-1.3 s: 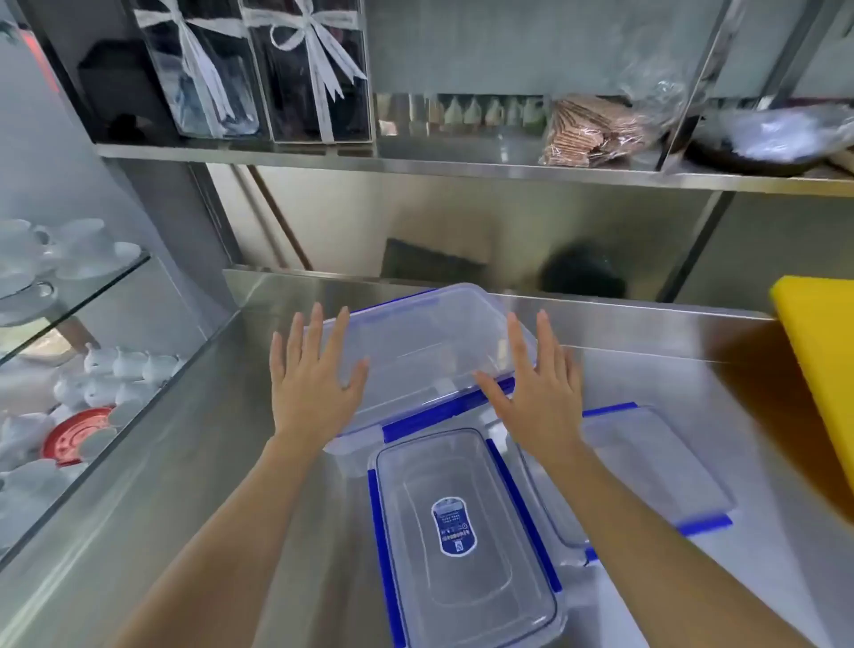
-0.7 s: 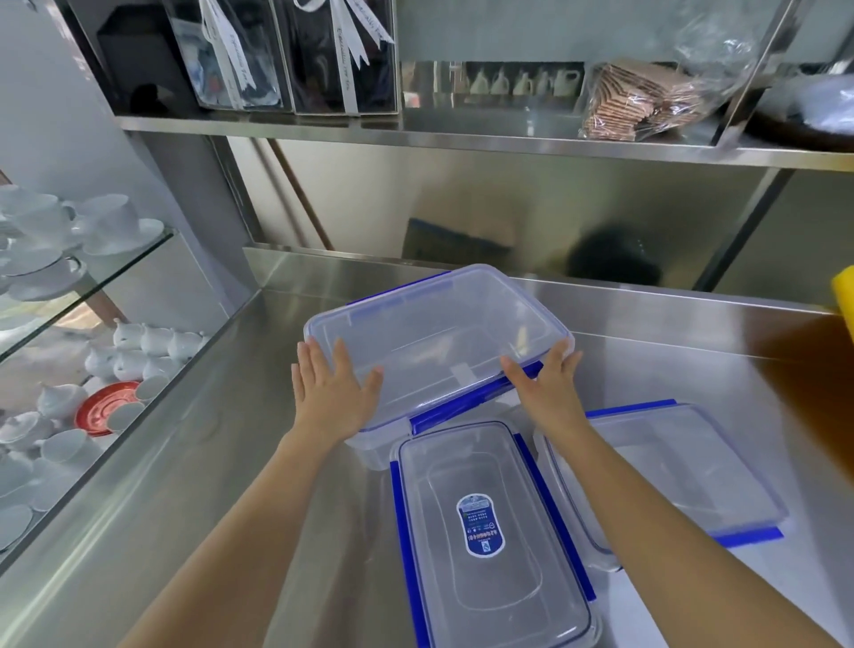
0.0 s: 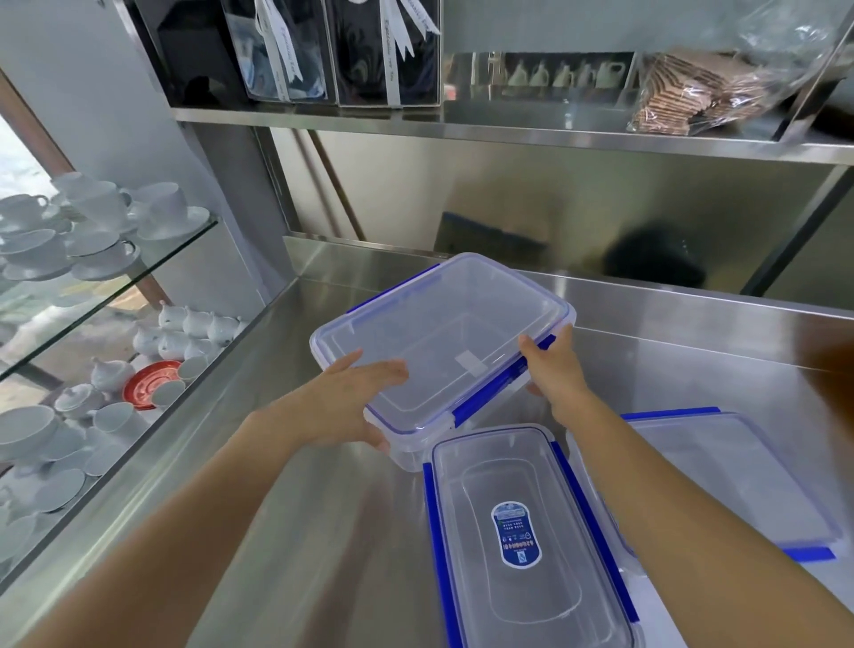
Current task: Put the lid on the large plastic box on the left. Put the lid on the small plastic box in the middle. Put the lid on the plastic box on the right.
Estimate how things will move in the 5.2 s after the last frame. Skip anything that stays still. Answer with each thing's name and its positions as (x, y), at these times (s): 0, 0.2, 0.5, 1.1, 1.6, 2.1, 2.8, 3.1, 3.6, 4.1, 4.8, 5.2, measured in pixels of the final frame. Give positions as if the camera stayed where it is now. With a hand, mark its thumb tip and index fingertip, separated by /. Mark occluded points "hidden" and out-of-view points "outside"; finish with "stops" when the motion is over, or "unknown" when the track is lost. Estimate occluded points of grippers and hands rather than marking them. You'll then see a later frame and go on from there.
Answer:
large clear plastic box with blue clips: (443, 350) (446, 350) (432, 352) (412, 343) (407, 342) (396, 341) stops
small plastic box with blue label: (523, 545) (523, 545) (523, 545) (523, 545) (523, 545) (523, 545) (612, 533) (609, 519) (591, 417) (584, 412) stops
small unlabeled plastic box with blue clips: (707, 488) (707, 488) (707, 488) (707, 488) (707, 488) (707, 488) (707, 488) (707, 488) (707, 488) (707, 488) (789, 463) (798, 469)
left hand: (399, 454)/(412, 377) (362, 316)/(333, 302) (349, 343)/(322, 351) (362, 407)/(333, 344) (358, 389)/(318, 333) (497, 492)/(430, 494) (617, 527)/(527, 428) (588, 567)/(525, 416) (574, 433)/(557, 395) (728, 437)/(723, 453) (814, 478)/(744, 460) (768, 455)/(712, 418)
right hand: (520, 334)/(558, 319) (475, 357)/(516, 352) (467, 359)/(508, 340) (441, 363)/(475, 344) (459, 351)/(491, 331) (508, 473)/(528, 419) (615, 463)/(653, 434) (595, 511)/(627, 432) (583, 407)/(618, 369) (760, 409)/(774, 386) (788, 434)/(828, 433) (796, 446)/(835, 457)

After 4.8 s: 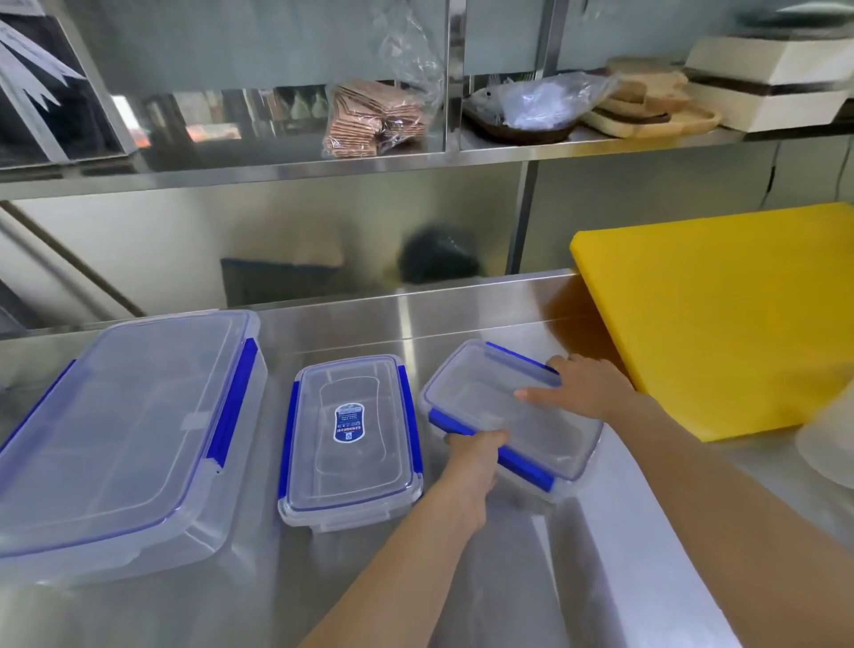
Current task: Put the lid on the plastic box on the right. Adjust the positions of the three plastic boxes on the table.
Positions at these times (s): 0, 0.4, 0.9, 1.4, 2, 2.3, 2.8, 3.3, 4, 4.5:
large clear plastic box with blue clips: (127, 438) (127, 438) (127, 438) (127, 438) (127, 438) (127, 438) (127, 438) (127, 438) (148, 433) (134, 434)
small plastic box with blue label: (350, 438) (350, 438) (350, 438) (350, 438) (350, 438) (350, 438) (374, 385) (358, 372) (353, 377) (353, 377)
small unlabeled plastic box with blue clips: (514, 415) (523, 417) (523, 411) (527, 363) (533, 351) stops
left hand: (519, 426)/(489, 425) (498, 416)/(465, 396) (557, 472)/(472, 393) (550, 426)/(479, 344) (524, 370)/(491, 346) (342, 386)/(293, 370) (360, 393)/(327, 370) (340, 377)/(317, 362) (41, 481)/outside (31, 477)/outside
right hand: (511, 390)/(545, 375) (518, 398)/(549, 394) (520, 397)/(530, 366) (525, 343)/(538, 320) (526, 320)/(540, 304) (389, 469)/(389, 379) (395, 446)/(397, 366) (378, 419)/(383, 352) (135, 562)/(173, 438) (131, 553)/(163, 443)

